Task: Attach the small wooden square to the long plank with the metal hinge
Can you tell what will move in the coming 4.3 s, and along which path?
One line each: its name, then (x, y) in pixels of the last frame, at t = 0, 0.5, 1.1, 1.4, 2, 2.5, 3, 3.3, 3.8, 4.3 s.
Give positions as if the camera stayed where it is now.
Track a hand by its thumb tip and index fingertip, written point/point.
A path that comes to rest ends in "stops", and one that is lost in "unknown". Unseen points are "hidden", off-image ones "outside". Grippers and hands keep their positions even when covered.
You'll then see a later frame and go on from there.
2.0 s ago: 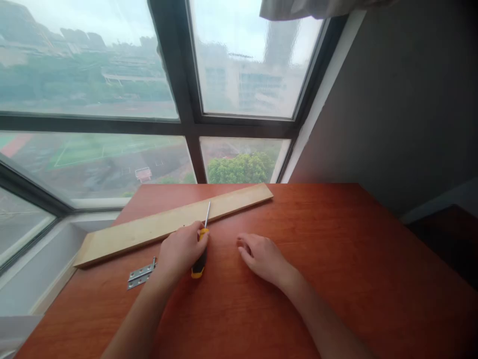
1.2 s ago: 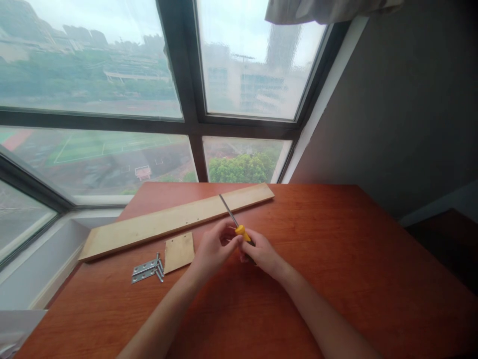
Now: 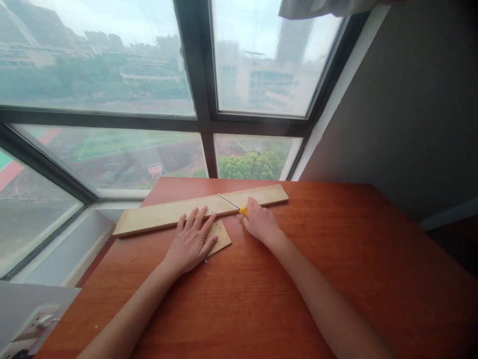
yellow and black screwdriver: (244, 211) (272, 219) (268, 209) (257, 225) (262, 223) (262, 223) (272, 220) (277, 222) stops
long wooden plank: (203, 208) (240, 211) (244, 209) (244, 209) (244, 210) stops
small wooden square: (218, 238) (248, 246) (253, 242) (251, 242) (255, 239) stops
bunch of metal screws: (206, 260) (224, 258) (241, 256) stops
left hand: (215, 236)/(215, 215) (250, 245)/(250, 220) (246, 236)/(247, 216) (230, 225)/(233, 212) (231, 233)/(235, 215) (231, 236)/(233, 217) (226, 231)/(223, 235) (224, 243)/(219, 246) (216, 240)/(215, 247) (214, 241)/(215, 247)
right hand: (242, 216)/(245, 207) (273, 226)/(276, 217) (265, 216)/(267, 208) (253, 233)/(255, 226) (257, 233)/(259, 228) (259, 233)/(260, 228) (268, 223)/(274, 228) (274, 224)/(280, 229) (277, 226)/(285, 230) (278, 226)/(286, 230)

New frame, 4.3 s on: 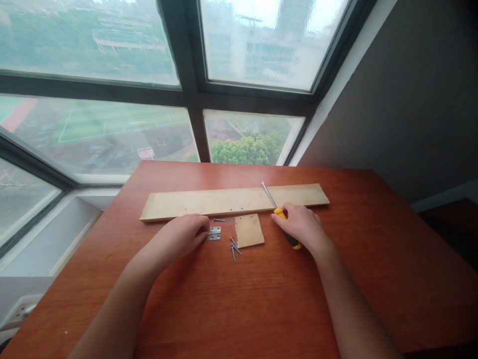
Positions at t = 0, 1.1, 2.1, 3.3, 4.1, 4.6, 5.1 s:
metal hinge: (214, 233) (216, 237) (240, 223) (237, 221) (237, 221) (237, 221) (241, 224)
left hand: (205, 232)/(206, 238) (211, 235)/(209, 240) (233, 228)/(236, 228) (233, 218)/(236, 218) (234, 217)/(231, 222) (232, 217)/(231, 221) (238, 220)/(236, 225)
right hand: (275, 215)/(283, 219) (275, 206)/(287, 216) (245, 222)/(245, 229) (246, 221)/(246, 225) (247, 224)/(243, 228) (248, 222)/(238, 225) (247, 220)/(238, 225)

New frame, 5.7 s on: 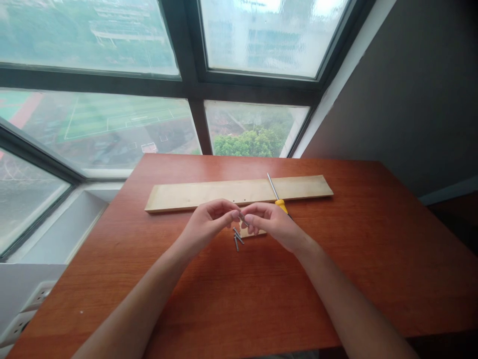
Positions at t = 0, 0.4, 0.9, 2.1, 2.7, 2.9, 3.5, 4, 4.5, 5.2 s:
metal hinge: (241, 215) (240, 217) (242, 212) (246, 210) (247, 209) (246, 208) (246, 207) (246, 209) stops
right hand: (245, 218)/(239, 217) (242, 222)/(238, 219) (244, 220)/(242, 209) (245, 219)/(244, 207) (248, 215)/(244, 205) (247, 216)/(242, 207) (247, 215)/(239, 206) (249, 219)/(240, 211) stops

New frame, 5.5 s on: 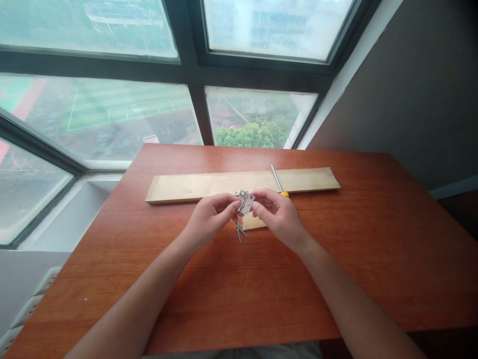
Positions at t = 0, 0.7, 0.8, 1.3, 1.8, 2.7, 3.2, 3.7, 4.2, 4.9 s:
metal hinge: (246, 202) (246, 203) (246, 202) (245, 201) (244, 204) (247, 202) (245, 201) (247, 203) (243, 199) (235, 193)
left hand: (244, 205)/(246, 212) (246, 206)/(244, 209) (246, 206)/(244, 208) (243, 203)/(242, 208) (243, 202)/(239, 207) (245, 209)/(241, 208) (242, 208)/(242, 207) (242, 209)/(245, 199) (241, 205)/(241, 197) (229, 195)/(232, 193)
right hand: (253, 203)/(247, 199) (254, 201)/(251, 203) (255, 201)/(252, 201) (254, 202)/(251, 203) (251, 208)/(250, 212) (255, 198)/(253, 201) (254, 200)/(253, 202) (255, 201)/(253, 199) (252, 203)/(251, 202) (261, 196)/(255, 196)

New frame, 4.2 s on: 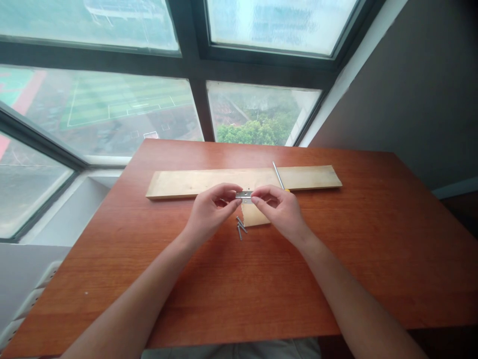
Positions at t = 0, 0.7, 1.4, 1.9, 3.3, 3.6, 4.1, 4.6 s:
metal hinge: (244, 195) (235, 189) (237, 190) (239, 189) stops
left hand: (242, 201)/(242, 193) (230, 191)/(232, 190) (233, 192)/(234, 193) (233, 192)/(236, 193) (243, 190)/(242, 194) (243, 192)/(243, 193) (225, 184)/(230, 182) (219, 196)/(220, 200)
right hand: (253, 199)/(252, 199) (262, 193)/(256, 192) (264, 193)/(258, 191) (275, 186)/(269, 183) (278, 186)/(270, 182) (280, 185)/(271, 182) (287, 183)/(281, 181) (288, 186)/(281, 185)

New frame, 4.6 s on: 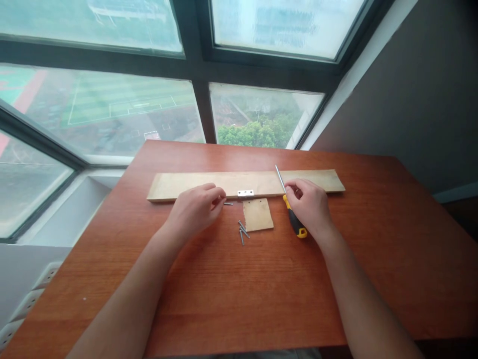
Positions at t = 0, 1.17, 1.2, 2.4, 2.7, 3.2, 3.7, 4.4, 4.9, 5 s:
yellow and black screwdriver: (288, 203) (288, 203) (288, 203) (289, 201) (285, 194) (283, 185) (281, 170) (315, 120) (290, 141) (290, 141)
single metal screw: (229, 204) (229, 208) (231, 207) (222, 196) (232, 198) (230, 193) (224, 189) (245, 182) (250, 185) (251, 187)
left hand: (221, 200)/(222, 203) (221, 208)/(223, 211) (222, 208)/(224, 211) (225, 189)/(226, 190) (231, 197)/(232, 198) (234, 197)/(235, 185) (229, 190)/(226, 188) (247, 182)/(247, 181) (251, 187)/(252, 187) (252, 188)/(252, 188)
right hand: (291, 190)/(284, 189) (293, 189)/(288, 188) (293, 189)/(288, 188) (285, 201)/(289, 197) (280, 192)/(279, 187) (282, 200)/(278, 175) (288, 176)/(290, 165) (310, 99)/(323, 84) (284, 126)/(292, 115) (282, 127)/(291, 116)

